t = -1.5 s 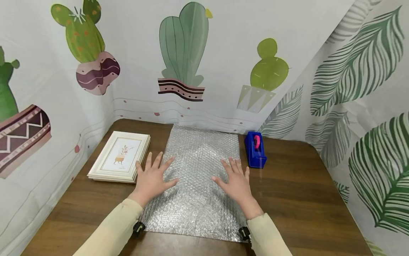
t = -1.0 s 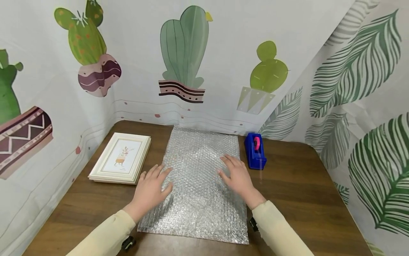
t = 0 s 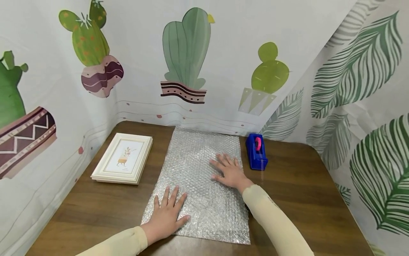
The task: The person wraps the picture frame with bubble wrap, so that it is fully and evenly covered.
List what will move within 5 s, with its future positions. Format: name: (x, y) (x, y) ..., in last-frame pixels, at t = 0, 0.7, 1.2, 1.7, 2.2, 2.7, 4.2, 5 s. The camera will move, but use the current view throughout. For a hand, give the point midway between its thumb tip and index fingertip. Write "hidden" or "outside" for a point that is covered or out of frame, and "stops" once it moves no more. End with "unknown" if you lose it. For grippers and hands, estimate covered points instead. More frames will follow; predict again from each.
clear bubble wrap: (199, 184) (200, 183) (199, 185) (195, 187) (193, 189) (190, 190) stops
left hand: (189, 206) (189, 207) (185, 208) (180, 209) (172, 210) (166, 209) (174, 210) unknown
right hand: (212, 169) (215, 168) (214, 169) (213, 173) (211, 179) (210, 182) unknown

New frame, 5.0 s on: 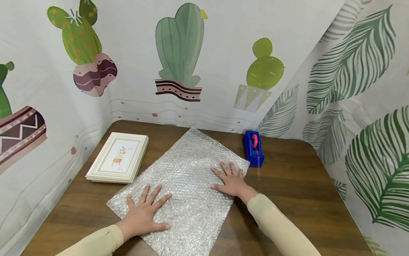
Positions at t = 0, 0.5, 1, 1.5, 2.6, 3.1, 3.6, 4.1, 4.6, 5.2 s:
white picture frame: (119, 156) (119, 156) (119, 156) (119, 156) (119, 156) (119, 157) (120, 157) (120, 156) (118, 153) (125, 150)

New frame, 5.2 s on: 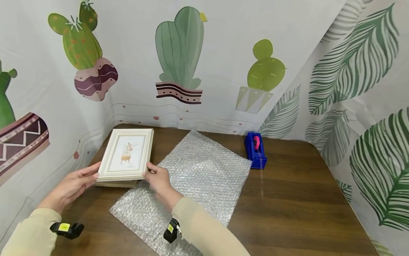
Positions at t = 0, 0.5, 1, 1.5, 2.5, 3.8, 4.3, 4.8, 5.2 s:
white picture frame: (127, 154) (141, 149) (168, 156) (184, 168) (193, 180) stops
left hand: (100, 170) (116, 167) (145, 170) (161, 183) (171, 196) (172, 197) stops
right hand: (145, 169) (161, 167) (188, 174) (204, 187) (214, 202) stops

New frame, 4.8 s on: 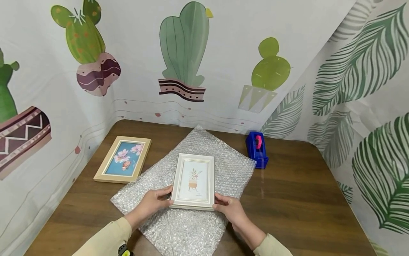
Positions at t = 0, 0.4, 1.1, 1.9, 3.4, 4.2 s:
clear bubble wrap: (190, 189) (190, 189) (190, 189) (190, 190) (193, 185) (194, 182)
left hand: (174, 196) (174, 196) (175, 193) (175, 194) (180, 178) (179, 170)
right hand: (215, 201) (215, 201) (214, 201) outside (198, 211) (201, 190)

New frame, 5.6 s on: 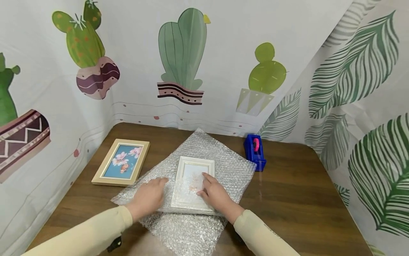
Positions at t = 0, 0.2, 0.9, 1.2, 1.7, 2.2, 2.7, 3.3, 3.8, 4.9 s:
left hand: (167, 192) (187, 206) (193, 213) (193, 213) (196, 207) (196, 209) (196, 215) (196, 215) (197, 214) (198, 204)
right hand: (202, 194) (202, 193) (197, 186) (196, 187) (197, 187) (209, 164) (221, 144) (215, 143) (195, 143) (198, 175)

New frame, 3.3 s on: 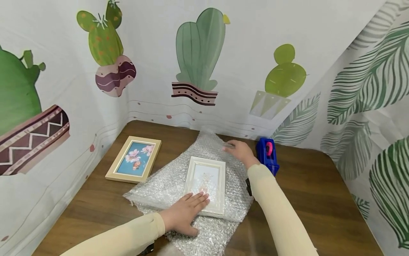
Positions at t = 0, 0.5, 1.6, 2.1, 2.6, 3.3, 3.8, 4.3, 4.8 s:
left hand: (205, 217) (206, 216) (207, 206) (207, 207) (208, 204) stops
right hand: (226, 145) (206, 144) (208, 176) (208, 181) (206, 185) (207, 184) (215, 188) (234, 172) (224, 157)

